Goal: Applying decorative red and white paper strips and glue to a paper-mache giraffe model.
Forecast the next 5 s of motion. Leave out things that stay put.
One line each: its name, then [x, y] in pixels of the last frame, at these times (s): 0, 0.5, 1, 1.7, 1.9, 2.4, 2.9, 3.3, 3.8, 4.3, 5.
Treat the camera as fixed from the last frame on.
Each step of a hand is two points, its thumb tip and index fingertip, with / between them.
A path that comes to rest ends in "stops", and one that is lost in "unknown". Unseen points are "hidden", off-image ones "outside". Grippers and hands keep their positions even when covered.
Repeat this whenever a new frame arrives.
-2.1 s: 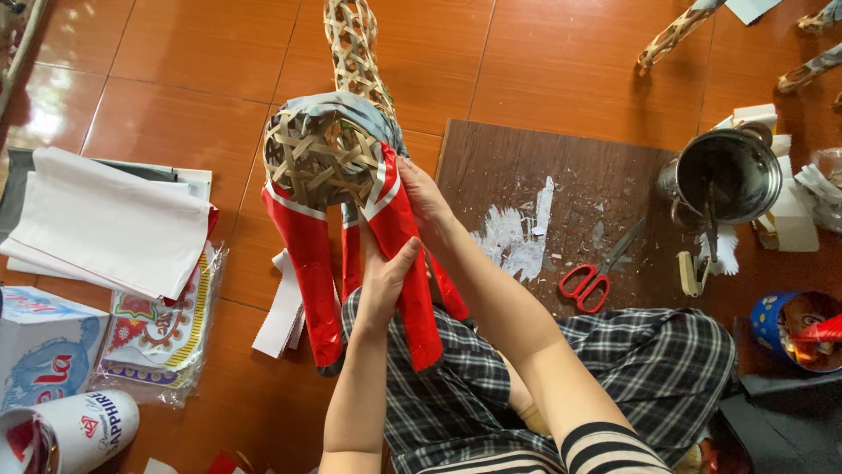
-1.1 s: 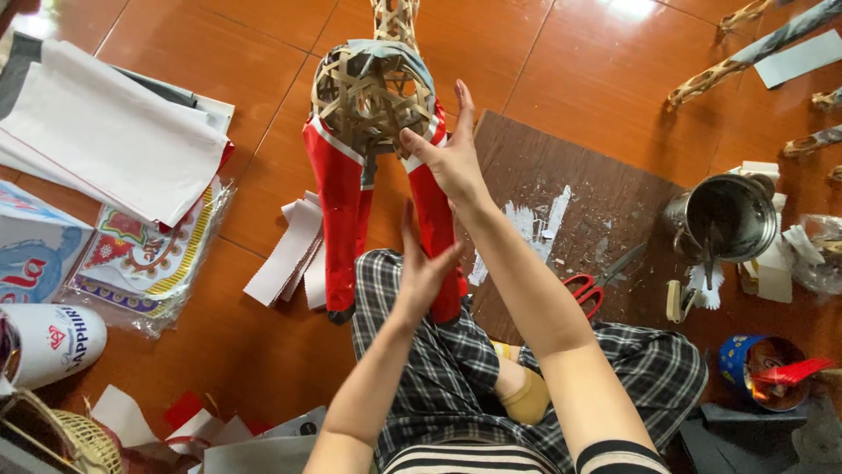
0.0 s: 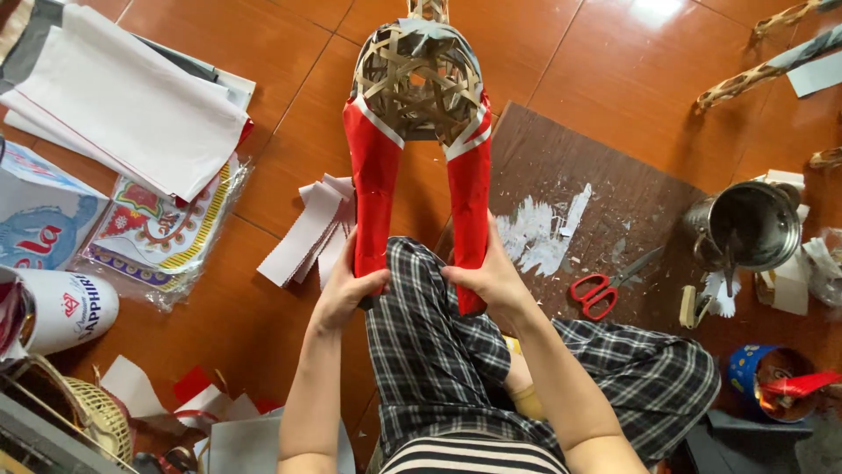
bamboo giraffe model with red paper legs: [418, 121] [416, 130] [393, 113] stops
white and red paper strip: [299, 237] [299, 237] [299, 237] [299, 237] [299, 237] [282, 222] [308, 342] [497, 439] [549, 375] [513, 392] [516, 419]
red-handled scissors: [612, 286] [612, 286] [612, 286] [612, 286] [612, 286] [612, 286] [612, 286] [609, 272] [600, 269] [571, 448] [551, 437]
left hand: [389, 276]/[369, 221] [361, 271]/[351, 227] [263, 289]/[264, 287] [272, 273]/[242, 256] [272, 245]/[263, 219] [323, 192]/[317, 184] [297, 293]/[299, 293] [444, 374]/[464, 351] [478, 319]/[483, 313] [467, 295]/[476, 261] [497, 352]/[511, 324]
right hand: [442, 275]/[469, 206] [469, 268]/[485, 211] [547, 307]/[552, 293] [548, 293]/[547, 286] [547, 292]/[545, 285] [536, 289]/[537, 283] [536, 287]/[539, 279] [558, 268]/[577, 269] [576, 262]/[598, 259] outside/[532, 416] [608, 457]/[518, 420]

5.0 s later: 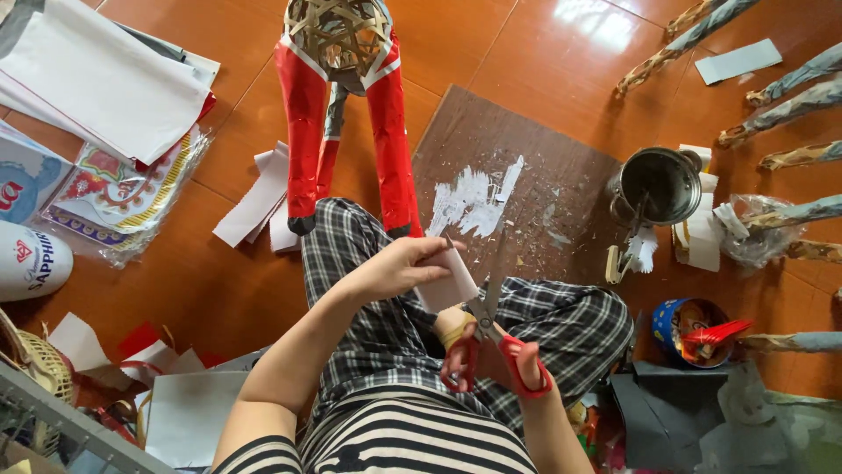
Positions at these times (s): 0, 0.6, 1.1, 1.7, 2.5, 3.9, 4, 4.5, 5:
white and red paper strip: [447, 280] [444, 281] [469, 270] [443, 259] [463, 251] [530, 198] [532, 198] [528, 202] [528, 207]
red-handled scissors: [488, 329] [506, 289] [486, 325] [504, 318] [517, 275] [591, 248] stops
metal glue pot with stick: [657, 187] [657, 187] [657, 187] [657, 187] [657, 187] [657, 187] [657, 187] [675, 199] [660, 229]
left hand: [446, 274]/[459, 251] [448, 264]/[458, 256] [466, 243]/[492, 257] [453, 222]/[456, 228] [461, 253]/[469, 253] [480, 238]/[477, 232] stops
right hand: [538, 345]/[465, 333] [489, 316]/[487, 287] [472, 315]/[478, 293] [516, 354]/[482, 319] [513, 270]/[503, 276] [644, 214]/[646, 222] [638, 211]/[627, 225] [642, 232]/[638, 228] [609, 239]/[605, 237]

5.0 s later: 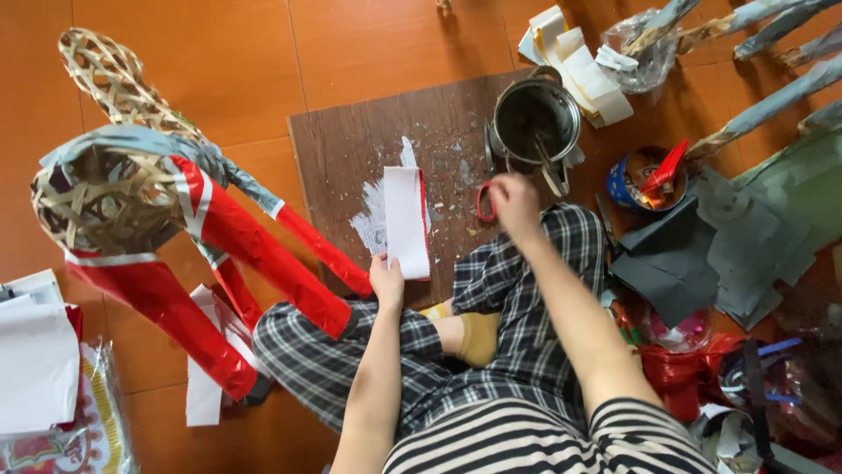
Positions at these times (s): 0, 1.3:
white and red paper strip: [405, 222] [405, 241]
left hand: [395, 258]/[389, 255] [408, 271]/[410, 269]
right hand: [496, 187]/[493, 187] [498, 221]/[488, 225]

